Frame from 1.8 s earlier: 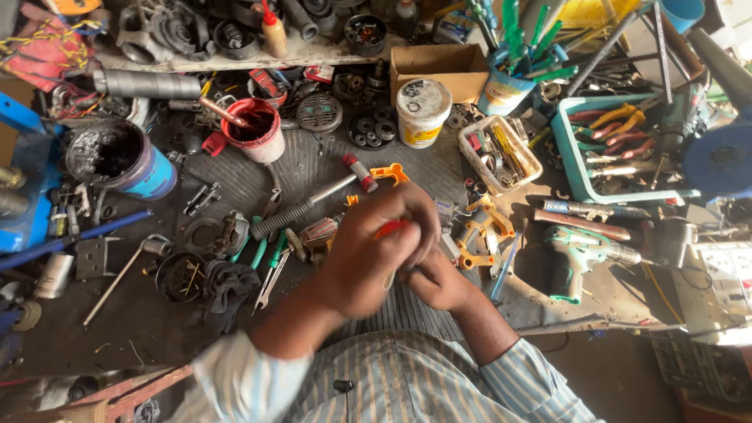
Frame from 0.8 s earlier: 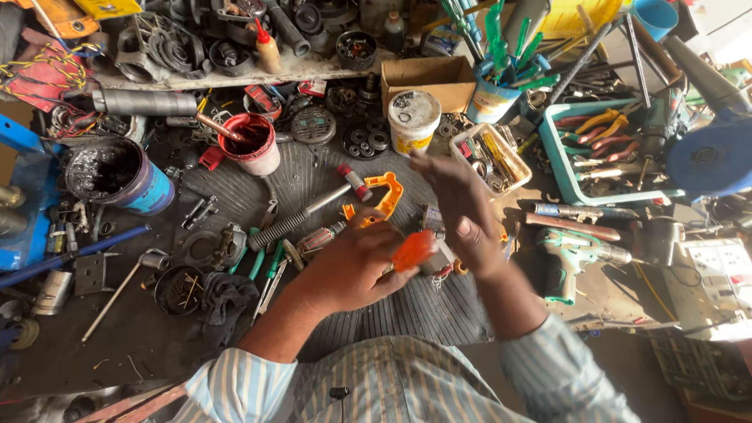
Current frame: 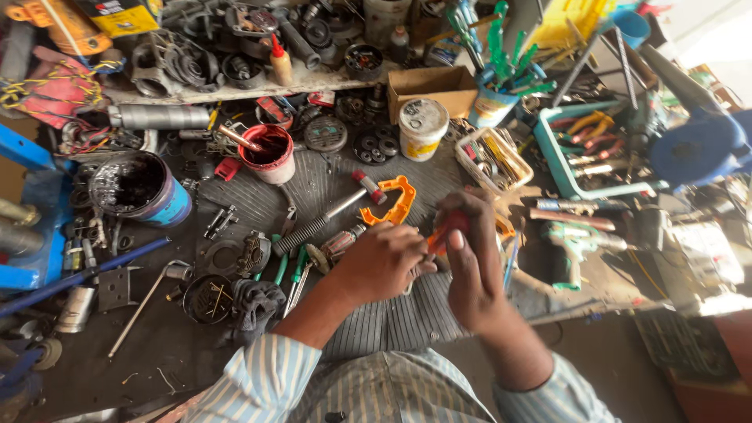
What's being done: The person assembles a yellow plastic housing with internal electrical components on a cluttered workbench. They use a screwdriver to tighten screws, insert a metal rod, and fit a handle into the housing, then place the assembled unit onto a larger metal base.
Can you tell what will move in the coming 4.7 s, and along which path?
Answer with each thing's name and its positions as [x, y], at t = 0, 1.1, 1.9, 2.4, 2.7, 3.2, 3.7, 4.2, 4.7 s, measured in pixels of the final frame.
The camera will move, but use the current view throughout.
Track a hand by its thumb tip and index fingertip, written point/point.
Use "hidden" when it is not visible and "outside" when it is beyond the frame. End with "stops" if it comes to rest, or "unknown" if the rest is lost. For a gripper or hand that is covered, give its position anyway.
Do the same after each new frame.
orange-handled screwdriver: [432, 244] [443, 233] [438, 235] [435, 237] [441, 252] [439, 244] [429, 246] [437, 243] [451, 225]
left hand: [431, 270]/[423, 251] [434, 262]/[422, 259] [434, 256]/[434, 240] [434, 254]/[426, 248] [433, 267]/[431, 253] [432, 264]/[434, 250] [425, 266]/[433, 250] [423, 265]/[425, 250] [430, 262]/[434, 246]
right hand: [457, 234]/[446, 204] [466, 261]/[462, 229] [465, 170]/[456, 185] [451, 174]/[447, 207] [460, 244]/[463, 244] [461, 196]/[443, 202] [484, 190]/[463, 198] [480, 219]/[467, 210] [464, 195]/[432, 203]

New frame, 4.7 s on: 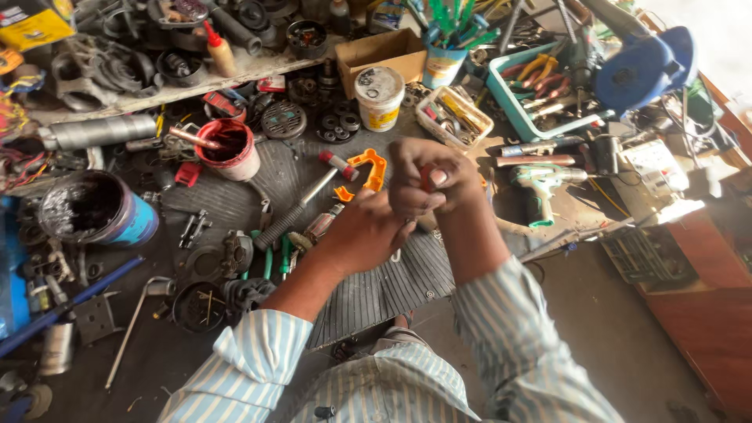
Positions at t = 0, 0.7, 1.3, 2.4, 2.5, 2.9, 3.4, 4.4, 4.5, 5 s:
orange-handled screwdriver: [427, 182] [424, 190] [422, 198] hidden hidden [284, 226] [291, 198] [272, 209] stops
yellow plastic handle half: [475, 180] [475, 180] [475, 180] [475, 180] [475, 180] [455, 195] [464, 184] [396, 275] stops
left hand: [412, 226]/[413, 210] [408, 231]/[415, 215] [410, 232]/[414, 219] [405, 236]/[397, 231] [401, 237]/[393, 229] [341, 209]/[351, 217] [282, 215]/[274, 199] [374, 289]/[368, 280] [365, 283]/[364, 279] [381, 294]/[368, 284]
right hand: [433, 150]/[405, 165] [426, 163]/[412, 188] [437, 178]/[431, 191] [426, 153]/[411, 193] [418, 159]/[403, 188] [451, 194]/[457, 184] [473, 204]/[472, 191] [423, 252]/[412, 237] [418, 245]/[409, 231] [420, 243]/[408, 228]

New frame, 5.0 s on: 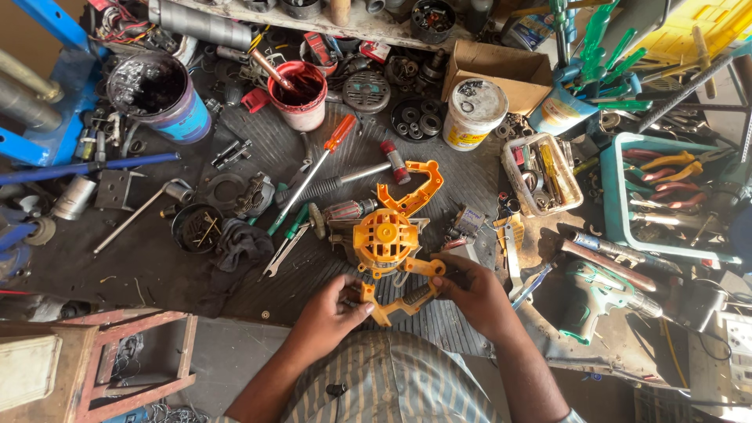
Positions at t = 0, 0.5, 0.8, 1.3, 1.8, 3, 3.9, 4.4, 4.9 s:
yellow plastic handle half: [402, 294] [397, 297] [399, 294] [386, 300] [393, 300] [410, 298] [416, 296] [416, 297] [409, 298]
left hand: [371, 306]/[365, 288] [356, 294]/[357, 290] [357, 279]/[351, 268] [352, 271]/[350, 267] [358, 274]/[359, 274] [372, 296]/[365, 289] [380, 289]/[384, 299] [381, 290]/[386, 291] [379, 293]/[370, 292]
right hand: [435, 279]/[433, 257] [431, 286]/[427, 268] [425, 275]/[428, 264] [416, 276]/[424, 287] [426, 271]/[427, 274] [428, 266]/[426, 257] [425, 253]/[433, 246] [424, 256]/[431, 248] [430, 255]/[438, 245]

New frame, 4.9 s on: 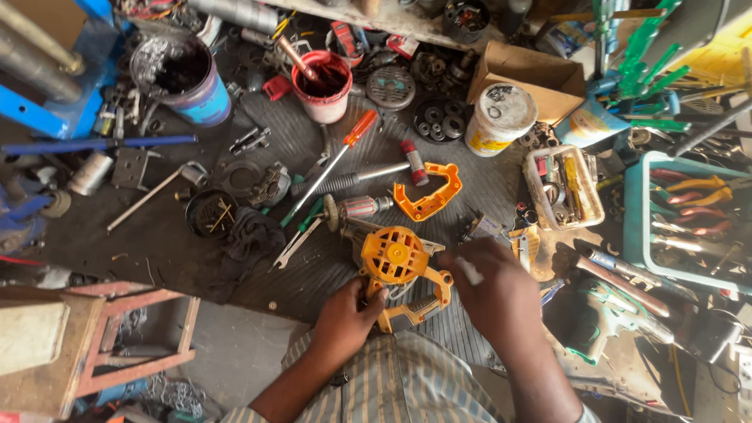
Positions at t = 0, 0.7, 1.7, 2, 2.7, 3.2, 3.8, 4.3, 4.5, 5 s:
yellow saw motor housing with metal guard: [394, 255] [388, 257] [406, 255] [411, 253] [395, 249] [388, 246] [384, 248] [381, 250] [381, 248] [379, 244]
yellow plastic handle half: [416, 301] [397, 314] [412, 308] [413, 306] [402, 303] [394, 302] [393, 303] [391, 305] [392, 303] [391, 298]
red-headed mallet with black grip: [356, 177] [356, 177] [356, 177] [356, 177] [363, 170] [282, 278] [288, 330] [302, 309] [304, 308] [377, 307]
left hand: [386, 293]/[377, 290] [381, 296]/[375, 304] [343, 248]/[338, 258] [337, 185]/[348, 177] [361, 183]/[341, 171] [268, 316]/[285, 263] [279, 347]/[302, 302] [281, 338]/[317, 295] [279, 331]/[316, 289] [353, 336]/[382, 295]
right hand: [443, 261]/[451, 251] [372, 269]/[375, 229] [433, 273]/[430, 268] [434, 270]/[430, 266] [420, 262]/[418, 262] [414, 265]/[416, 268] [413, 266]/[414, 270] [414, 259]/[411, 265] [433, 251]/[425, 251] [429, 273]/[427, 274]

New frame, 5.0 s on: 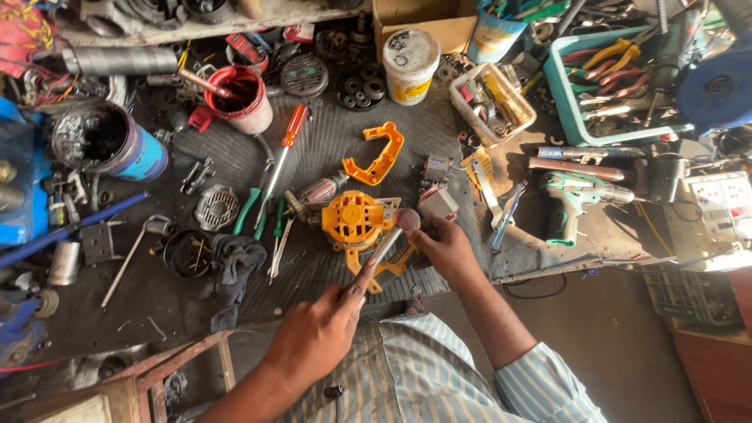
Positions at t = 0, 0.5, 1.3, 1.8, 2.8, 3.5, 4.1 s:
yellow saw motor housing with metal guard: [354, 221] [351, 222] [354, 218] [393, 225] [371, 262] [411, 210] [385, 226]
yellow plastic handle half: [385, 264] [386, 264] [369, 269] [412, 275] [372, 309] [390, 272] [369, 292]
yellow plastic handle half: [376, 155] [376, 155] [376, 155] [376, 155] [376, 155] [376, 155] [337, 131]
red-headed mallet with black grip: [365, 273] [359, 269] [119, 298] [128, 304] stops
left hand: [359, 307]/[369, 262] [352, 304]/[358, 258] [135, 304]/[104, 291] [344, 316]/[304, 249] [365, 315]/[332, 228] [350, 192]/[346, 170] [323, 142]/[309, 123]
right hand: [408, 228]/[409, 230] [406, 227]/[407, 229] [350, 243]/[352, 179] [441, 225]/[435, 199] [411, 283]/[405, 268] [425, 252]/[410, 251] [404, 262]/[394, 261]

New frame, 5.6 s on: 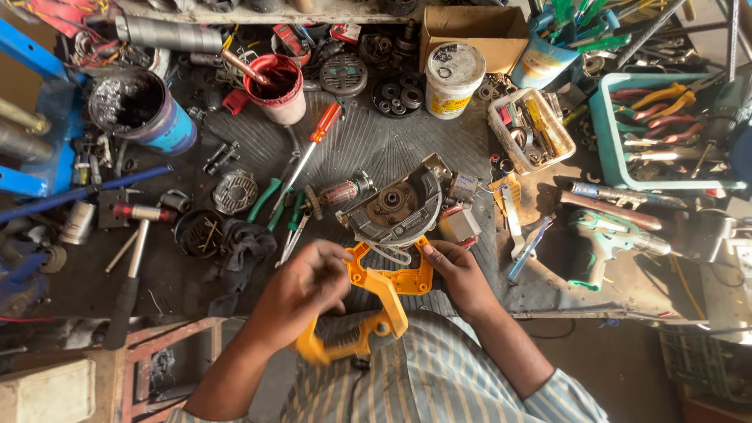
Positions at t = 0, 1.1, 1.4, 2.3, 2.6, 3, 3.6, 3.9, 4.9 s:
yellow saw motor housing with metal guard: [394, 209] [390, 210] [397, 211] [394, 223] [395, 228] [407, 216] [402, 216] [394, 223] [392, 224]
yellow plastic handle half: [355, 323] [388, 281] [378, 274] [386, 285] [390, 291] [393, 281] [395, 283] [395, 289] [387, 274]
left hand: [335, 293]/[338, 269] [365, 261]/[361, 245] [352, 256]/[343, 242] [368, 269]/[359, 267] [371, 271]/[370, 267] [371, 277]/[373, 267] [361, 255]/[371, 257] [374, 255]/[381, 260] [394, 297]/[404, 283]
right hand: [430, 247]/[414, 248] [427, 248]/[409, 251] [428, 250]/[410, 254] [424, 263]/[414, 260] [427, 263]/[416, 259] [432, 261]/[422, 258] [432, 259]/[423, 258] [428, 252]/[415, 252] [370, 297]/[380, 285]

